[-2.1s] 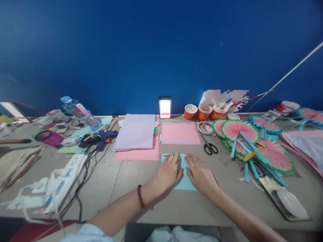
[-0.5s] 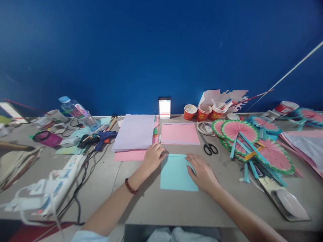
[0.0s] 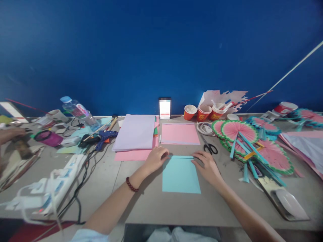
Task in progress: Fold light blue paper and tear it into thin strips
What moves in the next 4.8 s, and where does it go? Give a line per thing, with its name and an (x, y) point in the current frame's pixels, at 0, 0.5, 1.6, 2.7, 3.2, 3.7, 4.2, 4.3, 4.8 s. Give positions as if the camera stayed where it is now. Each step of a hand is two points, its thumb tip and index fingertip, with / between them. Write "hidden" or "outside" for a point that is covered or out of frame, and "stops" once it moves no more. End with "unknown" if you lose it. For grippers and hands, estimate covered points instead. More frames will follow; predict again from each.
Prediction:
light blue paper sheet: (181, 174) (181, 177) (183, 158) (180, 147) stops
left hand: (170, 156)/(168, 156) (173, 157)/(171, 159) (170, 158)/(174, 158) (173, 158)/(175, 158) (175, 158)/(175, 158) (175, 155)/(176, 158) (177, 158)/(177, 157) (176, 157)/(177, 156) (175, 155)/(173, 157)
right hand: (194, 160)/(193, 157) (193, 159)/(193, 160) (201, 160)/(197, 159) (194, 159)/(191, 159) (195, 158)/(191, 159) (194, 157)/(192, 159) (195, 156)/(192, 157) (194, 156)/(192, 158) (192, 157)/(189, 156)

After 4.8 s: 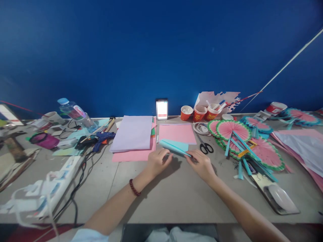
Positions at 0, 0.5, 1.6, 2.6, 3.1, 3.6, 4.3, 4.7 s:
light blue paper sheet: (175, 147) (177, 153) (172, 170) (167, 157) (170, 155) (166, 159) stops
left hand: (171, 154)/(169, 156) (175, 155)/(175, 151) (175, 153)/(176, 150) (168, 139)/(171, 138) (170, 141)/(170, 139) stops
right hand: (187, 156)/(185, 155) (178, 171)/(176, 164) (177, 152)/(178, 150) (173, 138)/(172, 139) (174, 140)/(173, 141) (171, 141)/(171, 141) (172, 141)/(171, 144) (172, 140)/(171, 144)

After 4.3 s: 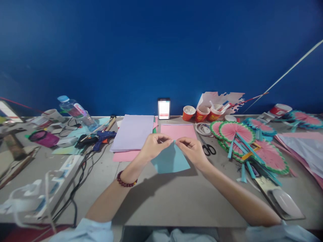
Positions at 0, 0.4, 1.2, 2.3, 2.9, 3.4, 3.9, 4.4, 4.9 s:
left hand: (173, 141)/(173, 143) (173, 140)/(173, 142) (176, 143)/(175, 146) (174, 144)/(171, 145) (173, 143)/(172, 146) (173, 144)/(173, 147) (172, 146)/(171, 149) (171, 145)/(170, 148) (173, 146)/(171, 150)

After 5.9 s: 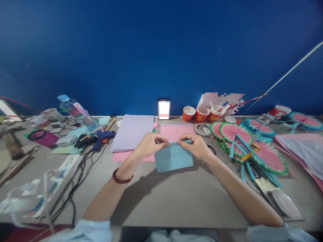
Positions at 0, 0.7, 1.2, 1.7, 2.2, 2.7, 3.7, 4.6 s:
light blue paper sheet: (174, 157) (177, 160) (177, 159) (178, 159) (177, 157) (174, 159) (170, 166) (170, 161)
left hand: (170, 144)/(169, 147) (176, 149)/(175, 150) (173, 146)/(171, 149) (175, 146)/(173, 149) (172, 144)/(171, 146) (171, 138)/(171, 137) (170, 137)/(165, 145) (176, 152)/(177, 150)
right hand: (179, 142)/(178, 144) (178, 146)/(179, 149) (180, 144)/(180, 147) (178, 147)/(178, 150) (180, 145)/(179, 150) (179, 146)/(179, 149) (173, 148)/(175, 150) (179, 150)/(176, 147)

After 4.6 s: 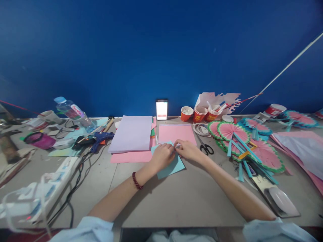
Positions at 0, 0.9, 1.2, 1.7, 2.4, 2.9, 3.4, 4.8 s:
light blue paper sheet: (169, 161) (166, 157) (167, 156) (167, 156) (167, 156) (167, 154) (166, 155) (168, 158)
left hand: (173, 152)/(175, 150) (181, 163)/(179, 152) (180, 163)/(179, 152) (179, 159)/(180, 153) (178, 156)/(179, 149) (181, 166)/(180, 159) (181, 185)/(179, 176) (179, 185)/(183, 170)
right hand: (177, 149)/(174, 147) (177, 143)/(177, 143) (177, 142)/(179, 144) (177, 140)/(178, 141) (177, 140)/(178, 142) (177, 140)/(178, 142) (177, 140)/(178, 142) (175, 157)/(174, 143)

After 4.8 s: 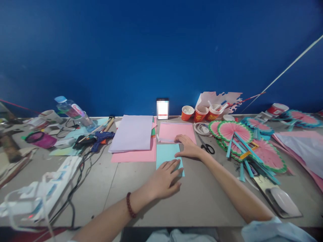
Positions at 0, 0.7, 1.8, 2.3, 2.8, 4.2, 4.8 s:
light blue paper sheet: (169, 158) (169, 159) (169, 160) (169, 159) (169, 159) (170, 169) (172, 167)
left hand: (179, 184)/(184, 170) (179, 185)/(184, 171) (177, 171)/(181, 157) (180, 194)/(184, 175) (179, 181)/(185, 174) (174, 157)/(171, 148) (178, 165)/(179, 156)
right hand: (176, 157)/(175, 143) (173, 147)/(174, 141) (173, 142)/(174, 140) (173, 142)/(173, 140) (173, 142)/(174, 141) (175, 150)/(172, 146) (176, 146)/(175, 147)

